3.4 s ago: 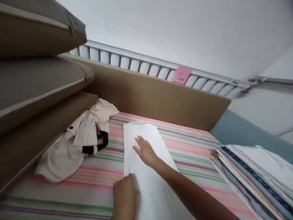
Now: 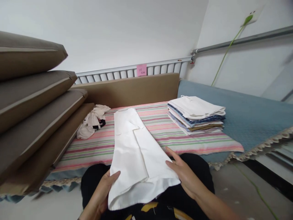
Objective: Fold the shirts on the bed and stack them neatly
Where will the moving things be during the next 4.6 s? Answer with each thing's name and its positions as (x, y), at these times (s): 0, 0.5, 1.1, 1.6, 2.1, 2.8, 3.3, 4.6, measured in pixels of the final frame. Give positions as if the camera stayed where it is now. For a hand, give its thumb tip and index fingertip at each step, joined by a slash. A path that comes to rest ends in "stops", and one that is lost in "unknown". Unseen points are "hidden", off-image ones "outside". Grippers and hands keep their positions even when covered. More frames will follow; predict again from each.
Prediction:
white shirt with logo: (136, 156) (137, 156) (132, 136) (132, 136) (132, 136) (130, 133) (132, 133) (132, 136)
left hand: (121, 172)/(123, 167) (121, 192)/(115, 182) (114, 143)/(116, 144) (119, 145)/(118, 144) (116, 144)/(115, 144) (124, 157)/(121, 162) (122, 142)/(120, 139) (118, 161)/(125, 151)
right hand: (166, 161)/(164, 151) (170, 177)/(166, 174) (150, 136)/(150, 133) (148, 137)/(149, 137) (148, 135)/(148, 135) (141, 145)/(139, 140) (145, 149)/(142, 146) (155, 155)/(147, 148)

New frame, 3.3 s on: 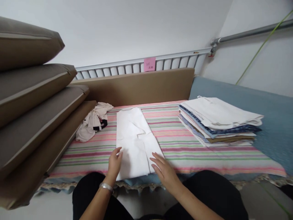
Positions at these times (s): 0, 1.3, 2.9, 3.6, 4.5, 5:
white shirt with logo: (136, 142) (137, 142) (137, 139) (138, 142) (142, 136) (144, 139)
left hand: (124, 152)/(122, 147) (119, 171)/(127, 161) unknown
right hand: (153, 165)/(149, 159) (163, 169)/(154, 161) (152, 117)/(154, 119) (145, 121)/(147, 119) (170, 141)/(166, 144) (168, 148)/(167, 149)

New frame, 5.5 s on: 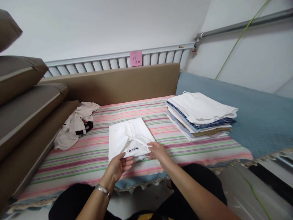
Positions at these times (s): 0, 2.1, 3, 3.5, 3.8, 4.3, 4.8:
white shirt with logo: (131, 140) (131, 142) (130, 142) (131, 143) (132, 142) (133, 147) (132, 146)
right hand: (147, 146)/(147, 143) (147, 138)/(147, 135) (144, 146)/(143, 141) (149, 138)/(146, 135) (147, 126)/(145, 124) (129, 128)/(129, 123) (130, 128)/(130, 123)

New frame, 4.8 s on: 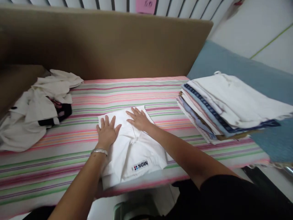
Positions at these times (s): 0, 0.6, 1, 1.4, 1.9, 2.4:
left hand: (118, 125)/(113, 116) (130, 178)/(137, 164) (125, 171)/(129, 168) (126, 175)/(131, 169) (131, 180)/(137, 168) (138, 179)/(140, 168)
right hand: (127, 120)/(127, 111) (158, 177)/(152, 157) (162, 155)/(155, 152) (160, 165)/(151, 157) (155, 169)/(148, 160) (152, 167)/(147, 163)

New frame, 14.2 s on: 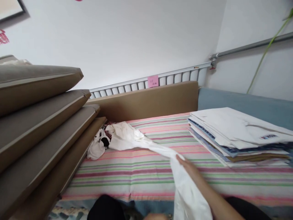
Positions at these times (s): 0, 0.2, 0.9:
cream long-sleeved shirt: (153, 147) (170, 148) (182, 172)
right hand: (169, 158)/(170, 163) (207, 157)/(199, 159) unknown

